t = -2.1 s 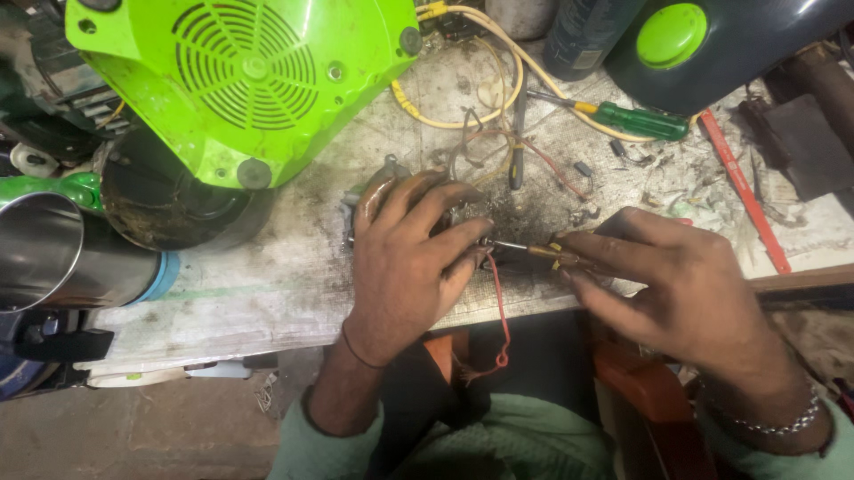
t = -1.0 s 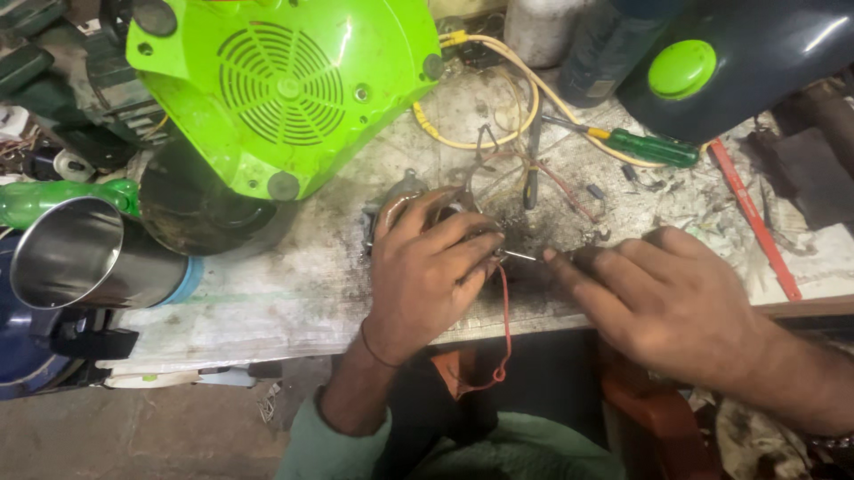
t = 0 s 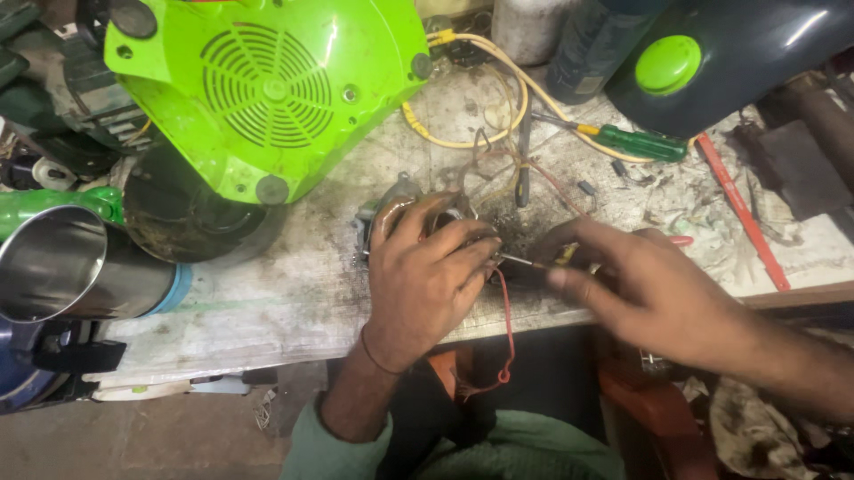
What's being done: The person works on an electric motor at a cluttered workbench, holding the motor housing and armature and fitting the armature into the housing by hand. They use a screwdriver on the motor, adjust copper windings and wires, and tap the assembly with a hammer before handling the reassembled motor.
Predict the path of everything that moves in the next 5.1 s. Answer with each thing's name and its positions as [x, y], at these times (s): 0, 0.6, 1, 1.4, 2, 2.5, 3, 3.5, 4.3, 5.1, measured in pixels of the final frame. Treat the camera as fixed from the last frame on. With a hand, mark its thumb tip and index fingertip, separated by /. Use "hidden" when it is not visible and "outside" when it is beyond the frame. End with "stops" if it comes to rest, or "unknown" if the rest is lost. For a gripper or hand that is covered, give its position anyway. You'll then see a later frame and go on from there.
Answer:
metal electric motor with wires: [427, 241] [428, 242] [428, 239] [431, 240] [430, 239] [431, 240] [430, 240] [439, 250] [443, 250] [446, 246]
small amber-handled screwdriver: [554, 269] [543, 267] [560, 272] [557, 275] [560, 274] [556, 274] [555, 275] [546, 259] [529, 233] [532, 230]
left hand: [489, 267]/[494, 242] [488, 270]/[495, 243] [495, 272]/[501, 234] [488, 272]/[496, 238] [490, 273]/[495, 238] [492, 271]/[498, 242] [489, 274]/[494, 240] [485, 337]/[526, 249] [401, 285]/[389, 209] [419, 287]/[417, 213]
right hand: [563, 287]/[551, 255] [562, 301]/[535, 255] [567, 292]/[562, 261] [574, 293]/[552, 268] [569, 302]/[564, 260] [559, 278]/[548, 262] [562, 291]/[544, 263] [478, 293]/[500, 205] [488, 281]/[504, 206] [487, 281]/[498, 204]

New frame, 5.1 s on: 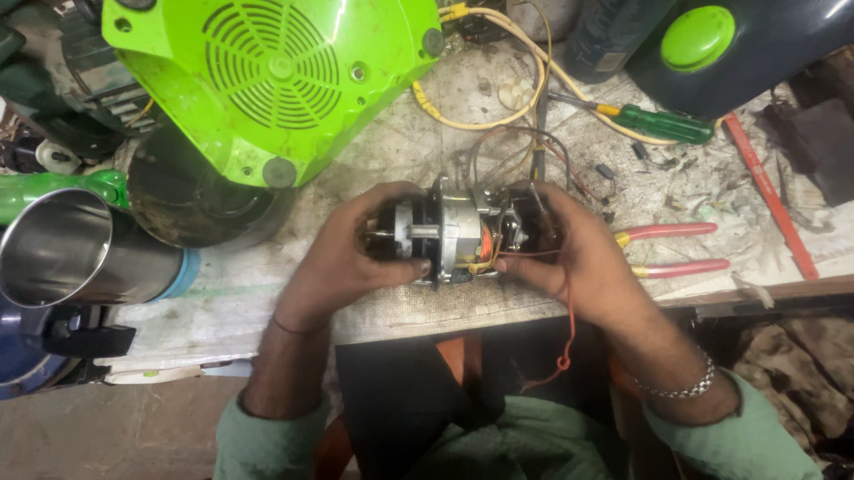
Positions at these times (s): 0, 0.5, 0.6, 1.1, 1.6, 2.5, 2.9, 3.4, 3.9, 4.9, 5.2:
metal electric motor with wires: [456, 232] [456, 232] [456, 232] [446, 236] [428, 242] stops
small amber-handled screwdriver: [546, 216] [546, 217] [546, 218] [548, 222] [586, 261] [542, 276] [551, 278] [559, 269] [554, 263] [556, 267] [566, 269]
left hand: [429, 274]/[427, 198] [430, 269]/[429, 198] [431, 265]/[429, 198] [416, 270]/[417, 197] [373, 277]/[387, 194] [375, 305]/[407, 188] [493, 272]/[489, 235] [493, 277]/[498, 236] [494, 276]/[495, 237] [505, 270]/[504, 239] [501, 274]/[504, 240]
right hand: [499, 268]/[510, 189] [498, 269]/[509, 191] [498, 268]/[510, 191] [502, 274]/[507, 193] [583, 282]/[577, 245] [546, 297]/[533, 264] [554, 301]/[542, 264] [571, 294]/[561, 260] [570, 283]/[548, 251] [570, 283]/[548, 248] [576, 295]/[564, 264]

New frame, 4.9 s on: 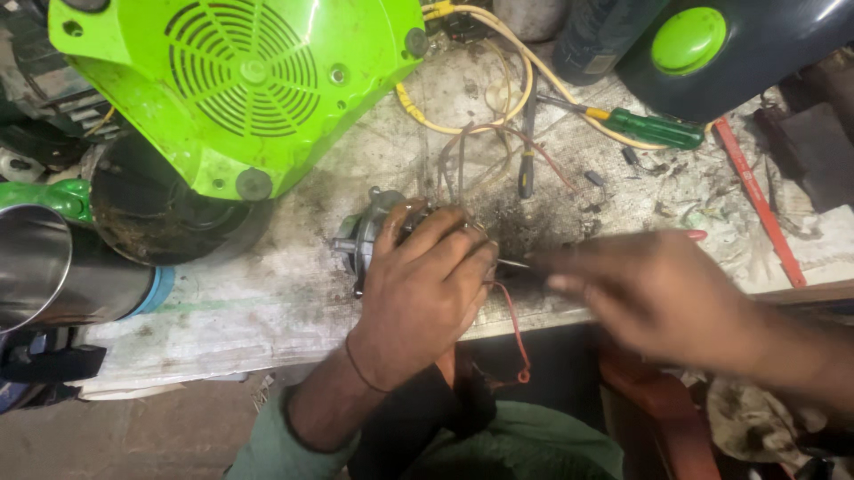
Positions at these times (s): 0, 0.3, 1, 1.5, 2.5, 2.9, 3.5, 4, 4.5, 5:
metal electric motor with wires: [414, 251] [414, 250] [415, 246] [416, 244] [418, 246] [420, 244] [423, 240] [425, 240] [429, 238] [446, 233]
small amber-handled screwdriver: [546, 272] [555, 275] [540, 269] [548, 264] [535, 265] [555, 262] [545, 260] [548, 248] [533, 223] [533, 216]
left hand: [494, 276]/[492, 245] [490, 281]/[492, 247] [487, 279]/[489, 243] [486, 275]/[489, 238] [488, 279]/[491, 242] [494, 273]/[495, 241] [493, 268]/[497, 232] [490, 275]/[494, 218] [380, 280]/[363, 179] [407, 281]/[390, 206]
right hand: [559, 288]/[537, 252] [565, 301]/[553, 270] [574, 301]/[542, 267] [546, 285]/[542, 265] [589, 302]/[544, 265] [549, 281]/[542, 266] [551, 283]/[530, 256] [529, 279]/[524, 230] [485, 270]/[489, 204] [497, 261]/[494, 201]

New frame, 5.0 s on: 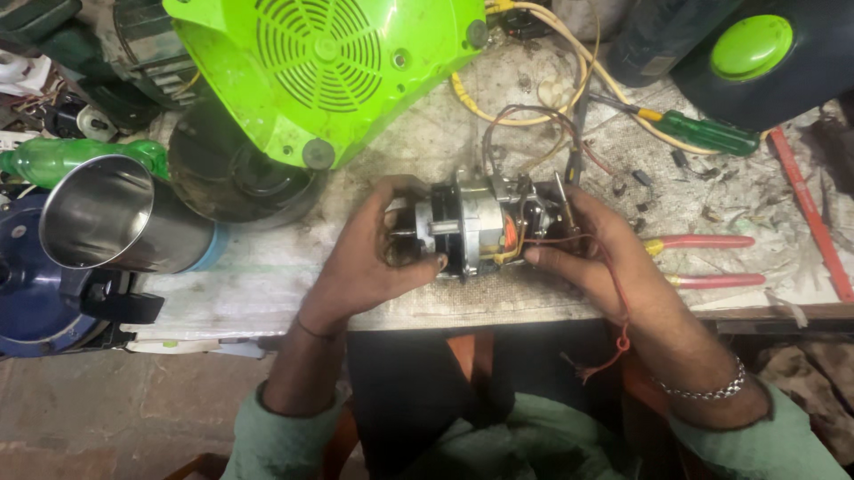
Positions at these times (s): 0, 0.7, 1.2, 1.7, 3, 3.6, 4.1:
metal electric motor with wires: [480, 225] [477, 225] [476, 218] [476, 216] [473, 217] [466, 213] [472, 210]
left hand: [439, 268]/[428, 194] [440, 266]/[398, 162] [438, 253]/[398, 162] [442, 249]/[396, 139] [442, 233]/[392, 130] [429, 240]/[394, 131] [437, 223]/[401, 138]
right hand: [529, 258]/[530, 198] [523, 259]/[524, 198] [525, 249]/[525, 195] [530, 245]/[530, 193] [526, 244]/[529, 198] [520, 236]/[522, 194] [524, 237]/[523, 195]

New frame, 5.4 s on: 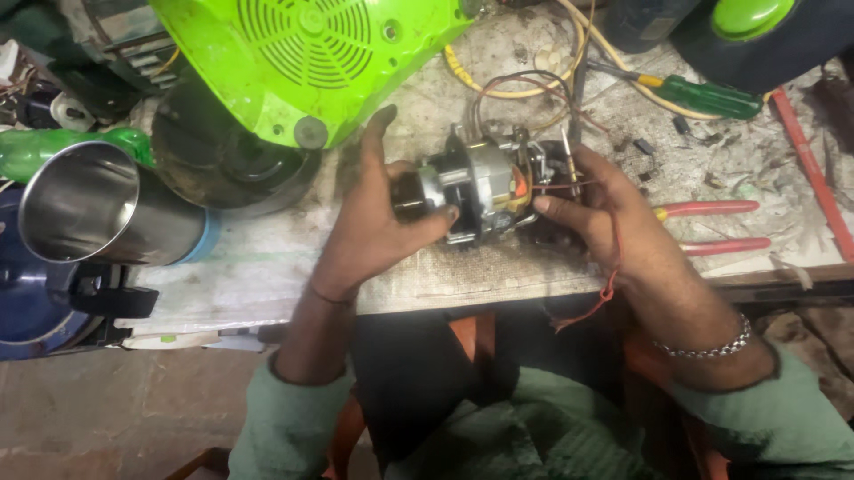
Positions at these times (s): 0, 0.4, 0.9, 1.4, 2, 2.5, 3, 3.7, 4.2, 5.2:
metal electric motor with wires: [486, 183] [500, 178] [507, 177] [504, 172] [502, 173] [513, 171] [512, 162] [497, 161] [471, 153] [439, 186]
small amber-handled screwdriver: [574, 176] [594, 181] [599, 183] [594, 178] [592, 185] [601, 190] [606, 177] [608, 185] [568, 169] [550, 178]
left hand: [449, 211]/[388, 104] [467, 197]/[404, 117] [492, 190]/[418, 113] [477, 178]/[458, 166] [442, 147]/[451, 178] [468, 187]/[454, 164] [443, 152]/[451, 181] [438, 145]/[444, 192] [420, 133]/[433, 172] [374, 210]/[399, 264]
right hand: [536, 202]/[539, 157] [556, 191]/[561, 142] [572, 186]/[565, 148] [573, 167]/[565, 149] [575, 161]/[556, 163] [612, 162]/[574, 180] [593, 169]/[580, 175] [588, 169]/[572, 175] [533, 175]/[530, 163] [514, 184]/[509, 173]

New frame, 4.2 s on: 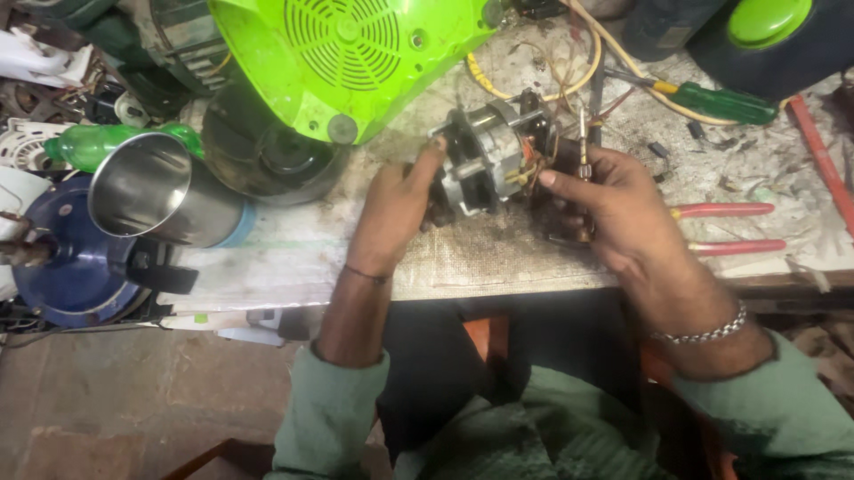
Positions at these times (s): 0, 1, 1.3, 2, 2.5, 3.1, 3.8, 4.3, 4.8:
metal electric motor with wires: [490, 156] [458, 186] [460, 191] [469, 197] [469, 215] [480, 219] [508, 225] [500, 225] [499, 226]
small amber-handled screwdriver: [584, 173] [566, 180] [584, 184] [582, 187] [593, 196] [602, 209] [608, 212] [602, 219] [590, 226]
left hand: [441, 136]/[452, 174] [394, 206]/[416, 259] [375, 202]/[411, 262] [428, 219]/[435, 185] [427, 246]/[425, 185] [437, 256]/[428, 189] [470, 265]/[471, 182] [473, 269]/[473, 186] [464, 267]/[469, 188]
right hand: [550, 179]/[547, 167] [530, 186]/[525, 175] [538, 206]/[539, 167] [546, 200]/[537, 182] [561, 220]/[559, 206] [565, 225]/[576, 212] [572, 253]/[551, 197] [565, 259]/[552, 203] [554, 249]/[550, 207]

